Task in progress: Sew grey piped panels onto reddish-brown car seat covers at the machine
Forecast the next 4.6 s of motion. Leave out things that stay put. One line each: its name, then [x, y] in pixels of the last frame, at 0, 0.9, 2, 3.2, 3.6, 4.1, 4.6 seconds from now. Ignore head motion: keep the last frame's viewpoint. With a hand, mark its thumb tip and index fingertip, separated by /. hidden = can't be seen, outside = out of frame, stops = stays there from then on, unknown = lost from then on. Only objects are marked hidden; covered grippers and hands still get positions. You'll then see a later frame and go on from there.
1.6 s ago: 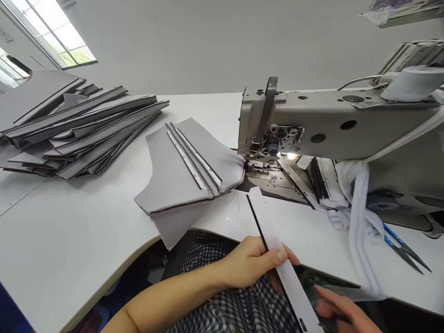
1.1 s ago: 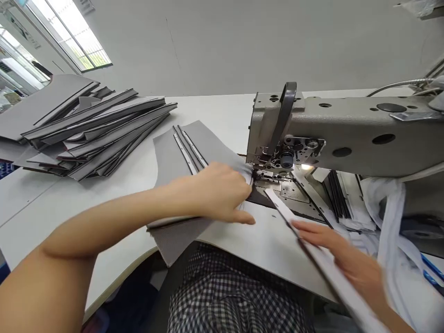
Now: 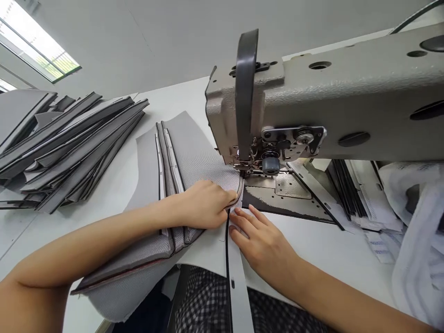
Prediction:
reddish-brown seat cover with grey backing: [173, 199] [174, 199] [175, 197] [178, 189] [177, 194] [180, 187] [184, 193]
white strip with black edge: [237, 268] [232, 276] [233, 265] [239, 260] [235, 257] [234, 249] [234, 240]
left hand: [220, 208]/[229, 205] [223, 212]/[229, 211] [228, 212]/[236, 211] [231, 207]/[234, 202] [229, 213]/[234, 204] [227, 213]/[234, 193] [238, 200]/[239, 194]
right hand: [240, 233]/[232, 234] [234, 234]/[227, 232] [237, 232]/[226, 231] [245, 222]/[230, 218] [246, 226]/[231, 220] [248, 229]/[231, 219] [247, 227]/[238, 224]

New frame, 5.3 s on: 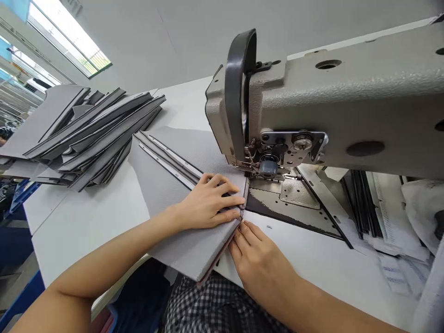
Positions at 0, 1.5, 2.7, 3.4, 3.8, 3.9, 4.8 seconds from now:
reddish-brown seat cover with grey backing: [191, 185] [189, 166] [195, 159] [194, 150] [193, 148] [191, 147] [193, 137]
left hand: [240, 213]/[243, 203] [244, 190]/[247, 183] [232, 203]/[245, 189] [229, 189]/[246, 184] [229, 197]/[245, 198] [230, 195]/[246, 197] [229, 182]/[240, 186]
right hand: [235, 249]/[227, 234] [239, 235]/[232, 219] [241, 222]/[233, 212] [240, 218]/[233, 211] [257, 203]/[246, 201] [257, 198]/[245, 192] [256, 200]/[246, 189]

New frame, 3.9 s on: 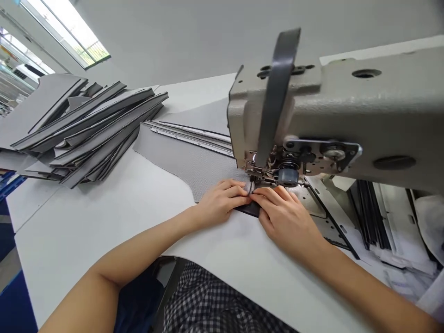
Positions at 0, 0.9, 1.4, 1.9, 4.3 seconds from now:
reddish-brown seat cover with grey backing: [198, 148] [200, 138] [197, 155] [139, 246] [182, 184]
white strip with black edge: hidden hidden [242, 128] [203, 208] hidden
left hand: [236, 199]/[252, 202] [235, 186]/[246, 191] [212, 155]/[206, 138] [158, 210]/[170, 188] [124, 193]/[118, 190]
right hand: [264, 205]/[252, 198] [262, 206]/[252, 194] [260, 210]/[250, 205] [209, 246]/[213, 227] unknown

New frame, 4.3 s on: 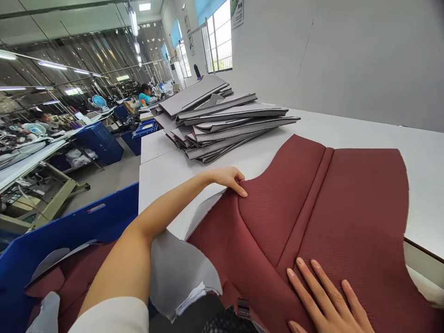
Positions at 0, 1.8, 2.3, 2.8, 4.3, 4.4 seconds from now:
reddish-brown seat cover with grey backing: [305, 227] hidden hidden hidden [319, 204] [320, 205]

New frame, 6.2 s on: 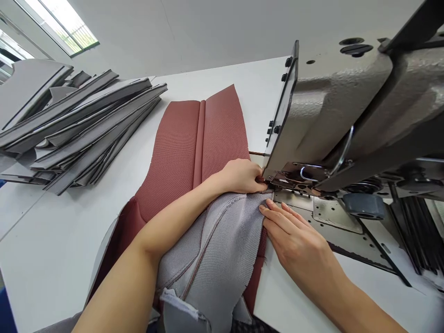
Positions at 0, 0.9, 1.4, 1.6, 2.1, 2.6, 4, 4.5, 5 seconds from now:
reddish-brown seat cover with grey backing: [192, 169] [190, 178] [190, 179] [192, 176] [198, 176] [197, 184] [206, 167] [203, 163] [204, 164]
curved grey piped panel: [215, 256] [215, 234] [221, 237] [222, 229] [226, 211] [227, 221] [226, 210] [229, 200] [232, 191]
left hand: [265, 186]/[261, 183] [239, 271]/[247, 222] [240, 259]/[259, 233] [246, 247]/[257, 232] [245, 230]/[253, 215] [255, 239]/[267, 230] [258, 221]/[264, 227] [260, 207]/[274, 207] [264, 217]/[275, 218]
right hand: [274, 226]/[259, 218] [267, 273]/[241, 258] [266, 284]/[244, 262] [272, 268]/[249, 250] [274, 212]/[266, 214] [261, 287]/[251, 257] [276, 257]/[255, 237] [275, 237]/[257, 219] [268, 260]/[251, 239]

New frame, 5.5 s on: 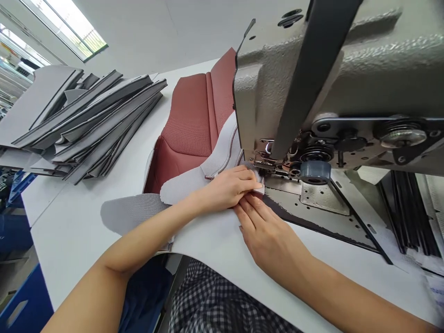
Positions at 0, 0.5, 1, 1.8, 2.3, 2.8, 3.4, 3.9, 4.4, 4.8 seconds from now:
reddish-brown seat cover with grey backing: [198, 134] [200, 128] [199, 120] [187, 121] [191, 117] [192, 114] [190, 114] [181, 130] [167, 165] [178, 153]
curved grey piped panel: [222, 159] [224, 151] [228, 138] [225, 133] [230, 127] [231, 123] [228, 123] [216, 153] [194, 203] [213, 217]
left hand: [249, 185]/[261, 190] [257, 188]/[261, 191] [246, 179]/[256, 189] [247, 179]/[253, 191] [248, 171]/[257, 183] [249, 165]/[257, 176] [246, 167]/[257, 172] [233, 187]/[244, 183] [236, 185]/[241, 172] [248, 200]/[256, 197]
right hand: [244, 225]/[234, 203] [242, 226]/[234, 204] [279, 186]/[266, 182] [262, 187]/[257, 187] [275, 192]/[258, 185] [276, 192]/[257, 185] [281, 191]/[266, 189] [264, 199]/[253, 186] [218, 228]/[215, 231] unknown

